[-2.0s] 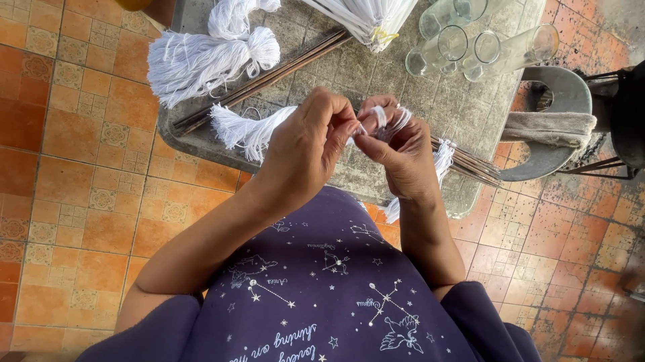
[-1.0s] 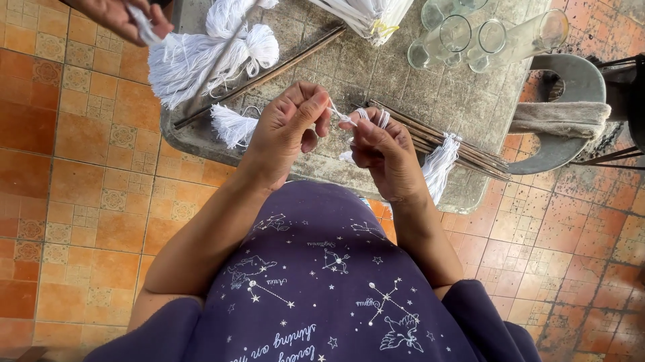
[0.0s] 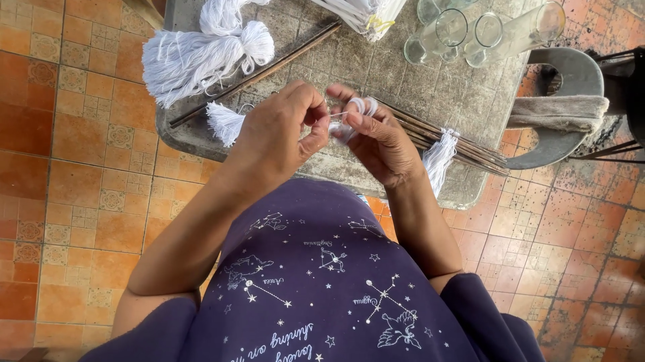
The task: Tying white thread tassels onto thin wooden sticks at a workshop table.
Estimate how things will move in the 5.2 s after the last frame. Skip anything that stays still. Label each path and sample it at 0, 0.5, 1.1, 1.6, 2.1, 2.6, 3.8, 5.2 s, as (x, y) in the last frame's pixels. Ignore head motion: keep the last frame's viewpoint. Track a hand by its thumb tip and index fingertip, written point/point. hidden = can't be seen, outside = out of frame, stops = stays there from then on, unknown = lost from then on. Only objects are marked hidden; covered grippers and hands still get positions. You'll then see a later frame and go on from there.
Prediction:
small bunch of looped white threads: (358, 110) (354, 99) (380, 93) (338, 106) (333, 106) (333, 103) (482, 118) (393, 125)
left hand: (327, 121)/(321, 125) (339, 119)/(343, 128) (294, 134)/(289, 140) (310, 110)/(308, 106) (311, 106)/(308, 104) (313, 105)/(309, 104) (313, 87)/(324, 77) (351, 144)/(351, 169)
right hand: (348, 116)/(345, 124) (373, 76)/(329, 75) (366, 87)/(359, 87) (328, 100)/(321, 101) (316, 99)/(317, 106) (311, 94)/(316, 104) (456, 107)/(456, 116) (379, 121)/(368, 116)

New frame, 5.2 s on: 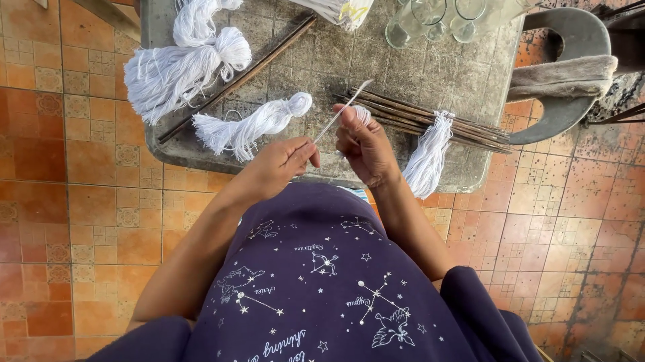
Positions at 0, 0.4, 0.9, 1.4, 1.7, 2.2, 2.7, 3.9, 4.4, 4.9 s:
small bunch of looped white threads: (360, 115) (363, 111) (335, 125) (350, 119) (334, 131) (338, 120) (446, 93) (339, 100) (330, 130) (332, 120)
left hand: (313, 140)/(319, 165) (296, 151)/(303, 175) (316, 133)/(309, 126) (306, 147)/(306, 144) (313, 146)/(295, 136) (311, 148)/(299, 137) (276, 123)/(276, 119) (292, 133)/(294, 138) (282, 155)/(282, 149) (304, 148)/(298, 145)
right hand: (343, 112)/(334, 108) (346, 107)/(338, 103) (312, 138)/(320, 139) (330, 118)/(322, 115) (315, 141)/(303, 127) (324, 126)/(310, 123) (444, 88)/(433, 84) (300, 119)/(305, 104) (298, 155)/(304, 143) (305, 130)/(316, 131)

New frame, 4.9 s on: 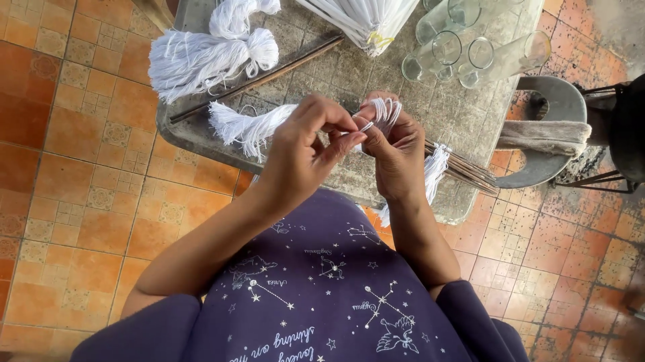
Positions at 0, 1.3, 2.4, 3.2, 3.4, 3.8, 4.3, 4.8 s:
small bunch of looped white threads: (383, 114) (369, 123) (362, 122) (380, 116) (395, 116) (403, 108) (392, 112) (374, 122)
left hand: (357, 132)/(352, 129) (326, 99)/(326, 103) (332, 132)/(327, 135) (348, 159)/(344, 175) (318, 171)/(314, 182) (386, 111)/(383, 106) (376, 112)/(379, 116) (357, 121)/(346, 122)
right hand: (352, 121)/(360, 124) (345, 125)/(344, 126) (358, 139)/(354, 141) (449, 80)/(371, 65) (479, 76)/(388, 56) (466, 83)/(379, 64) (404, 97)/(382, 113) (363, 121)/(341, 129)

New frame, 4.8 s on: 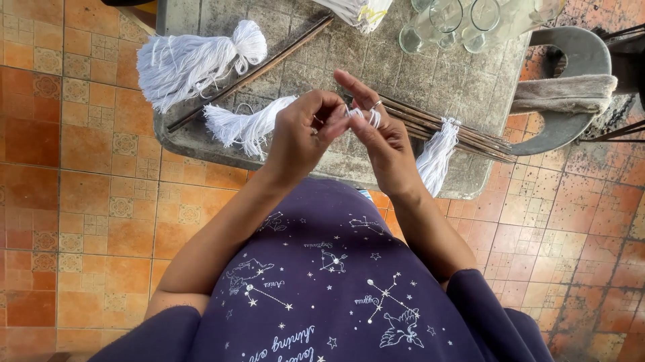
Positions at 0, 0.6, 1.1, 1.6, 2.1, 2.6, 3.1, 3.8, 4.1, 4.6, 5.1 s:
small bunch of looped white threads: (367, 117) (385, 112) (402, 103) (383, 123) (378, 122) (372, 123) (372, 122) (370, 127) (368, 126) (359, 115) (326, 122)
left hand: (349, 117)/(338, 119) (376, 148)/(374, 166) (314, 102)/(317, 96) (371, 130)/(371, 116) (368, 127)/(365, 122) (370, 136)/(363, 128) (373, 142)/(355, 140) (354, 132)/(360, 125) (360, 130)/(358, 133) (381, 142)/(357, 126) (286, 114)/(288, 107)
right hand: (354, 120)/(331, 129) (394, 88)/(344, 86) (485, 53)/(384, 51) (412, 98)/(365, 73) (403, 102)/(353, 82) (393, 103)/(334, 88) (393, 109)/(332, 86) (395, 102)/(337, 89) (393, 102)/(333, 89) (383, 96)/(327, 79) (337, 133)/(348, 132)

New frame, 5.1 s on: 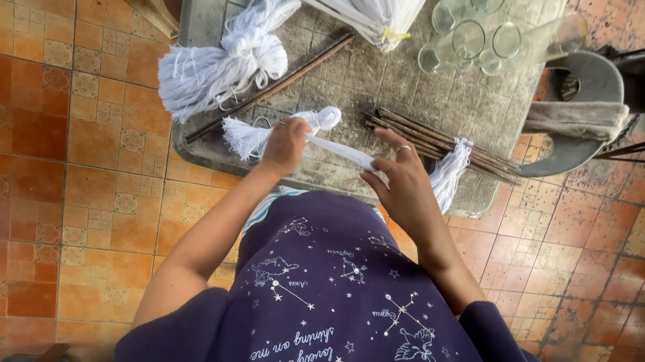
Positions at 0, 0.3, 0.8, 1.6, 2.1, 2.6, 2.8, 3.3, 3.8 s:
small bunch of looped white threads: (348, 154) (352, 136) (348, 116) (459, 134) (459, 172) (462, 185) (453, 183) hidden hidden
thin wooden stick: (270, 90) (266, 85) (276, 88) (325, 130) (481, 160) (464, 145) (460, 147) hidden hidden
left hand: (306, 138)/(308, 131) (277, 86)/(275, 87) (286, 93)/(289, 84) (343, 130)/(347, 124) (449, 163)/(464, 148) (465, 156)/(472, 153) (465, 153)/(469, 152) (414, 72)/(422, 47) (334, 119)/(350, 124)
right hand: (364, 175)/(374, 174) (337, 167)/(343, 162) (367, 113)/(365, 110) (480, 133)/(478, 134) (454, 191)/(476, 177) (450, 217)/(438, 226) (422, 224)/(421, 234) (459, 161)/(469, 145) outside

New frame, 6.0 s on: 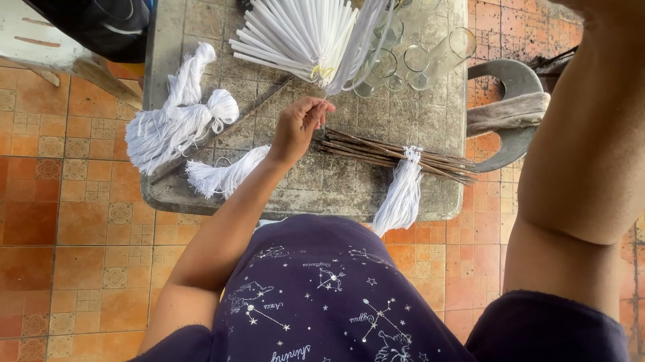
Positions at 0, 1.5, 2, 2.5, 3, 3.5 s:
long white thread tassel: (358, 45) (354, 61) (362, 66) (371, 71) (382, 72) (413, 57)
left hand: (322, 106)/(330, 109) (327, 109)/(340, 114) (338, 96)/(333, 57) (331, 137)/(340, 158) (270, 148)/(280, 155) (270, 131)/(273, 129)

